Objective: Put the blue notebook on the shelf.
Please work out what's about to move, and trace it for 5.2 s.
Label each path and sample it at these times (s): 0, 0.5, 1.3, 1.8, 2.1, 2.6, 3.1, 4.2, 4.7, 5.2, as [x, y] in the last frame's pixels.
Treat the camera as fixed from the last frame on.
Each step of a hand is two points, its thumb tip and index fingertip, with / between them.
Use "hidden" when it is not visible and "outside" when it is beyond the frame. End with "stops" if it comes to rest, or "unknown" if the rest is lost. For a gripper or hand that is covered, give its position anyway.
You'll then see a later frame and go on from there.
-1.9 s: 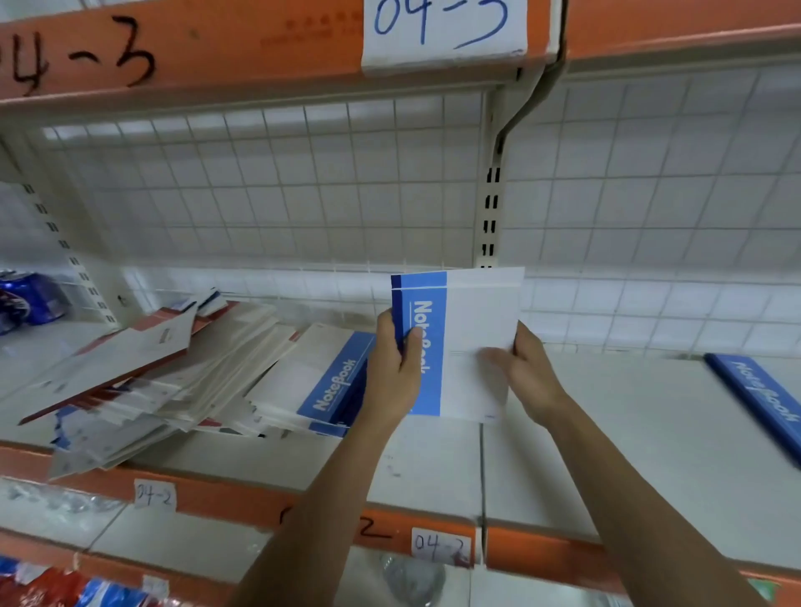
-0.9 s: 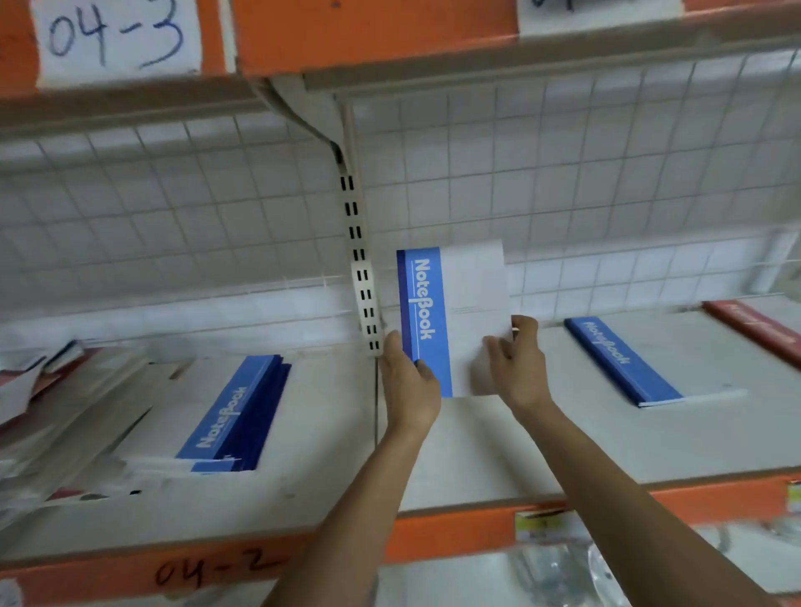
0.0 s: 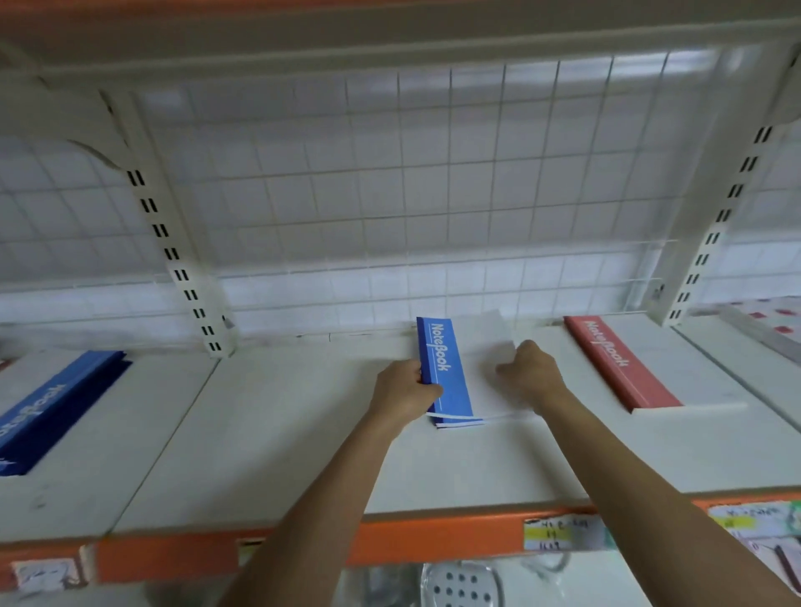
blue and white notebooks: [471, 367] [504, 373] [510, 392] [516, 395] [519, 391] [500, 362] [495, 358] outside stops
blue and white notebooks: [38, 400] [38, 400] [38, 400] [38, 400] [38, 400] [38, 400] [38, 400] [56, 396] [94, 394] [155, 323]
left hand: [436, 389]/[437, 382] [448, 393]/[444, 395] [455, 416]/[429, 407] [450, 413]/[426, 407] [465, 405]/[429, 413] [440, 344]/[423, 351] [436, 335]/[415, 351] [62, 427]/[13, 404] [41, 384]/[40, 366] [71, 420]/[21, 398]
right hand: [503, 367]/[515, 362] [514, 371]/[524, 377] [509, 415]/[520, 361] [508, 415]/[517, 364] [486, 385]/[518, 362] [509, 336]/[508, 337] [498, 339]/[504, 330] [67, 407]/[91, 389] [94, 372]/[100, 361] [104, 323]/[121, 318]

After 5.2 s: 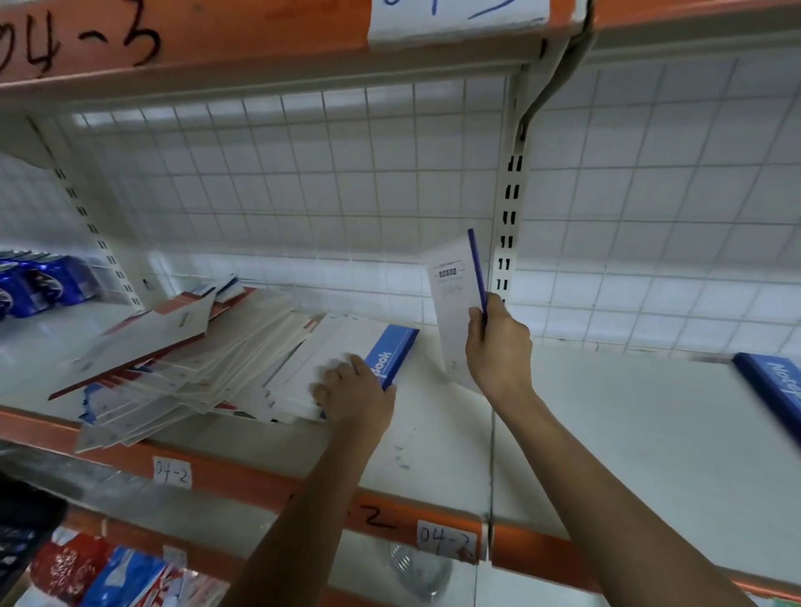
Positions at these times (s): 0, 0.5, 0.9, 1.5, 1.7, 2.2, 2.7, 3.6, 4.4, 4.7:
blue and white notebooks: [458, 307] [417, 327] [441, 304] [427, 338] [441, 312] [429, 315] [483, 334] [504, 342] [773, 381] [787, 400]
left hand: [391, 385]/[349, 357] [398, 335]/[405, 327] [399, 367]/[347, 326] [444, 353]/[433, 357] [434, 334]/[399, 290] [449, 337]/[461, 327] [463, 318]/[451, 310] [459, 367]/[462, 375] outside outside
right hand: [478, 305]/[477, 301] [443, 339]/[425, 318] [479, 336]/[458, 308] [465, 366]/[434, 342] [481, 337]/[463, 313] [440, 370]/[440, 324] [513, 341]/[523, 315] [544, 378]/[543, 364] outside outside

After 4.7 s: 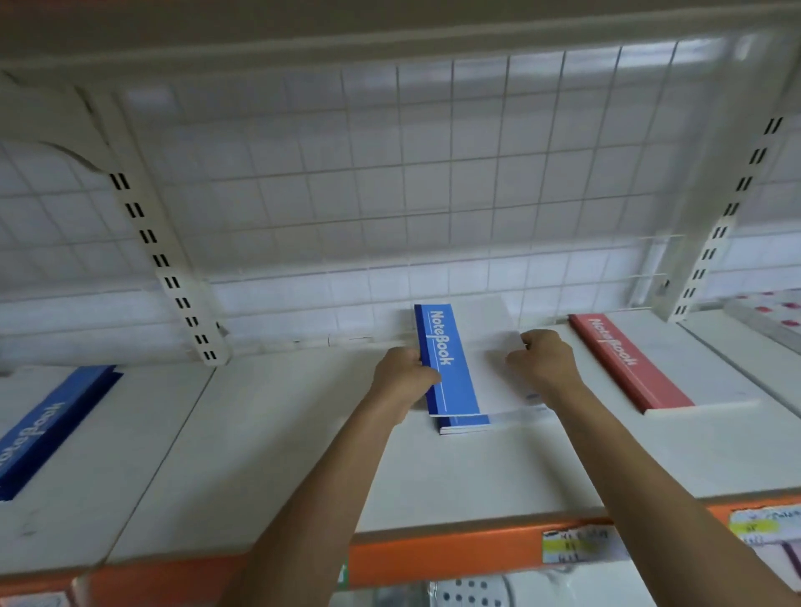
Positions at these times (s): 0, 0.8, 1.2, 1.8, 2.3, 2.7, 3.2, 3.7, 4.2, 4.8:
blue and white notebooks: [473, 357] [481, 371] [482, 371] [455, 351] stops
blue and white notebooks: [35, 419] [35, 419] [35, 419] [35, 419] [35, 419] [67, 413] [137, 333] [130, 393] [137, 351] [112, 335]
left hand: [433, 380]/[439, 369] [468, 435]/[444, 413] [469, 434]/[442, 408] [407, 381]/[378, 362] [154, 420]/[129, 390] [42, 455]/[22, 442] [33, 437]/outside [17, 418]/[28, 416] [63, 446]/[48, 435] [38, 390]/outside
right hand: [517, 358]/[512, 357] [513, 376]/[533, 388] [514, 429]/[522, 378] [429, 412]/[442, 344] [154, 451]/[161, 391] [60, 467]/[62, 410] [77, 369]/[77, 370] [67, 435]/[32, 391] [116, 387]/[84, 350] [75, 369]/[58, 338]

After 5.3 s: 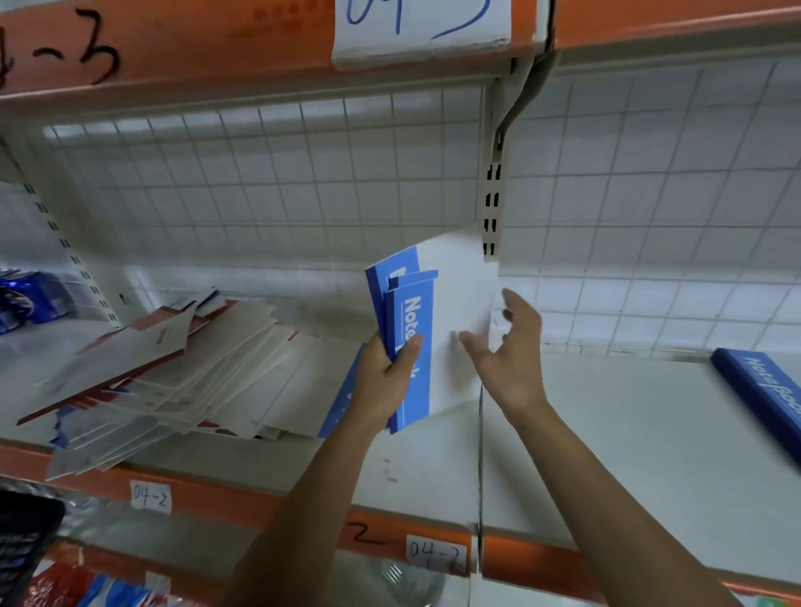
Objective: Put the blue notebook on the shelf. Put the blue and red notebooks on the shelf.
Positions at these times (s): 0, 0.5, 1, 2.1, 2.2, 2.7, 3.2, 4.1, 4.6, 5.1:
blue and white notebooks: [436, 332] [433, 351] [481, 341] [779, 393] [773, 397] [769, 407] [758, 402] [755, 387] stops
blue and white notebook: [315, 388] [315, 388] [315, 388] [315, 388] [315, 388] [315, 388] [315, 388] [315, 388] [315, 388] [343, 376]
left hand: [419, 335]/[417, 330] [398, 352]/[391, 351] [441, 387]/[432, 356] outside outside/[798, 425] outside outside/[796, 449] outside/[755, 389] [577, 420]/[527, 382] [378, 412]/[352, 402]
right hand: [460, 333]/[490, 293] [469, 365]/[464, 350] [529, 368]/[529, 368] outside outside outside outside outside [585, 458]/[571, 390] [410, 428]/[397, 380]

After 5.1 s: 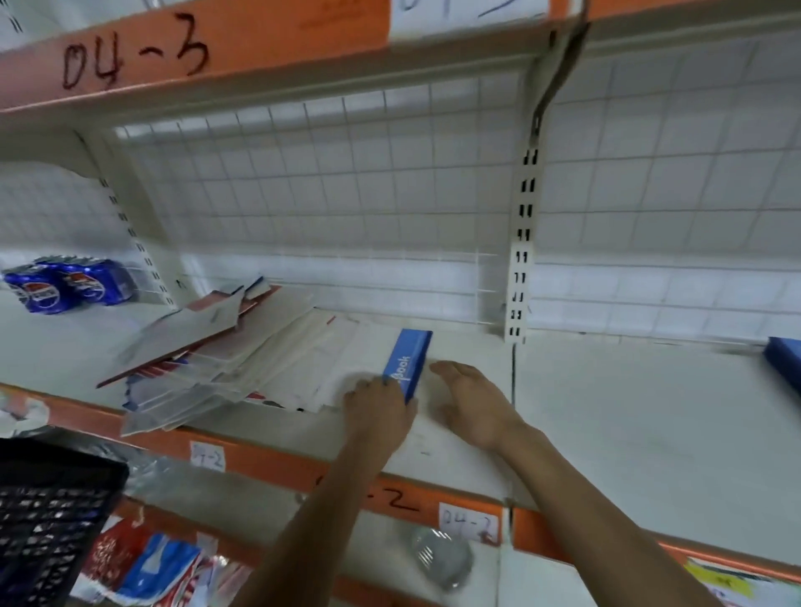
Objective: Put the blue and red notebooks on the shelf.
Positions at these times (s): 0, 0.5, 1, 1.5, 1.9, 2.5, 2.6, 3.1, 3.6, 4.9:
blue and white notebook: [378, 359] [407, 346] [385, 320] [401, 290] [417, 337] [365, 332] [353, 327] [350, 320] [359, 331] [462, 321]
red and white notebooks: [173, 334] [173, 334] [175, 335] [359, 268] [396, 317] [324, 309] [306, 303] [290, 297] [300, 308] [357, 285]
left hand: [412, 392]/[387, 382] [338, 333]/[345, 325] [239, 339]/[218, 325] [340, 271]/[346, 270] [362, 291]/[367, 284] [206, 304]/[209, 298] [175, 304]/[172, 306] [186, 317]/[182, 345] [241, 328]/[241, 289] [366, 285]/[370, 287]
right hand: [443, 406]/[430, 361] [440, 357]/[434, 359] [392, 338]/[390, 327] [379, 331]/[392, 291] [402, 321]/[460, 281] [344, 315]/[350, 307] [327, 307]/[335, 300] [309, 299]/[317, 290] [319, 307]/[325, 298] [455, 306]/[462, 285]

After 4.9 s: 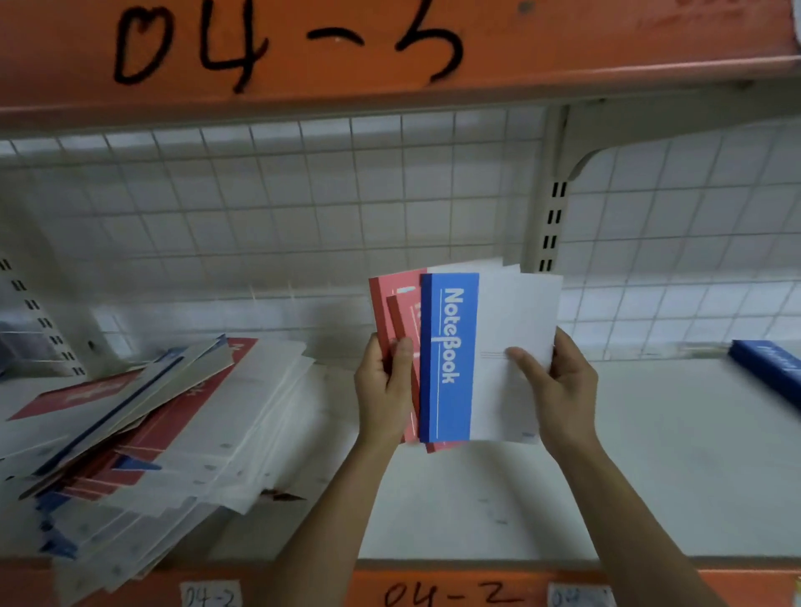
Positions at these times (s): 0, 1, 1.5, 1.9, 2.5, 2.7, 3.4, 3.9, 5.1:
blue and white notebook: [488, 358] [515, 384] [630, 406] [790, 422] outside outside outside outside outside
red and white notebooks: [407, 338] [434, 345] [642, 369] outside outside outside outside outside outside
left hand: [410, 335]/[412, 336] [434, 372]/[458, 374] [545, 363]/[565, 388] [670, 399]/[674, 396] outside outside outside/[784, 368] outside/[793, 351] outside
right hand: [514, 349]/[523, 327] [548, 382]/[534, 374] [677, 388]/[661, 368] outside outside outside outside outside outside

